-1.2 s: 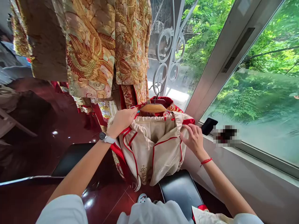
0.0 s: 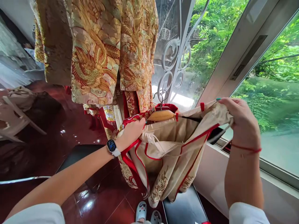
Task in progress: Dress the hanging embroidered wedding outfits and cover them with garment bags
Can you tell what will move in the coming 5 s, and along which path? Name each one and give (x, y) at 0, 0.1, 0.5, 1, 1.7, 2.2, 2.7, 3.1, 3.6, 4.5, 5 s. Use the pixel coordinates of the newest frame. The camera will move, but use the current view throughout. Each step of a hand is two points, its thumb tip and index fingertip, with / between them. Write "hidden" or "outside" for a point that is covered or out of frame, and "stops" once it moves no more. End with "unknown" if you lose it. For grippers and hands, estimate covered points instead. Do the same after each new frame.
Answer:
cream skirt with red trim and drawstring: (173, 149) (168, 151) (162, 147) (162, 145) (162, 146) (162, 145) (162, 145) (164, 145) (163, 144) (162, 147) (160, 149)
left hand: (141, 123)/(141, 124) (141, 124)/(142, 124) (142, 121)/(143, 119) (154, 167)/(156, 161) (160, 170)/(162, 169) (162, 172)/(163, 171) (163, 173)/(164, 172) (163, 171)/(165, 172) (163, 171)/(163, 171) (158, 168)/(159, 168) (157, 163)/(159, 164)

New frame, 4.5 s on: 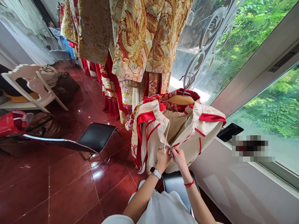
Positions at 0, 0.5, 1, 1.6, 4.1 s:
left hand: (168, 151)/(169, 152) (169, 146)/(170, 149) (187, 122)/(183, 127) (173, 134)/(175, 131) (149, 107)/(150, 111)
right hand: (171, 149)/(172, 154) (175, 129)/(177, 135) (176, 132)/(178, 140) (175, 129)/(176, 136) (214, 110)/(210, 114)

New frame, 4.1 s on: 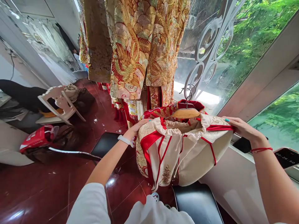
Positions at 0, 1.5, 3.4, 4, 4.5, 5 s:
cream skirt with red trim and drawstring: (180, 148) (185, 150) (185, 154) (182, 151) stops
left hand: (152, 121)/(153, 123) (196, 114)/(193, 111) (173, 170)/(175, 168) (169, 135)/(167, 134) (156, 118)/(155, 121) unknown

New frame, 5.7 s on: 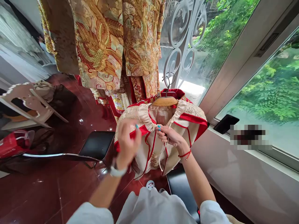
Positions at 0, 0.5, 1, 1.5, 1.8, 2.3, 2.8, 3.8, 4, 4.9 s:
cream skirt with red trim and drawstring: (163, 134) (164, 137) (163, 137) (163, 138) (163, 140) (162, 140) (161, 134) stops
left hand: (142, 125)/(140, 123) (160, 151)/(158, 164) (158, 149)/(152, 161) (154, 145)/(158, 154) (151, 136)/(155, 127) (144, 113)/(151, 109) (105, 153)/(102, 152) unknown

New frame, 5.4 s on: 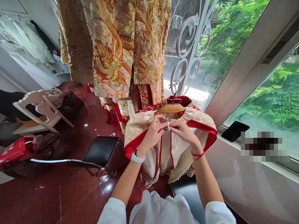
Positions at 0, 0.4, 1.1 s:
left hand: (164, 127)/(172, 125) (163, 124)/(165, 127) (161, 128)/(159, 130)
right hand: (166, 127)/(166, 133) (169, 125)/(164, 128) (185, 123)/(184, 130)

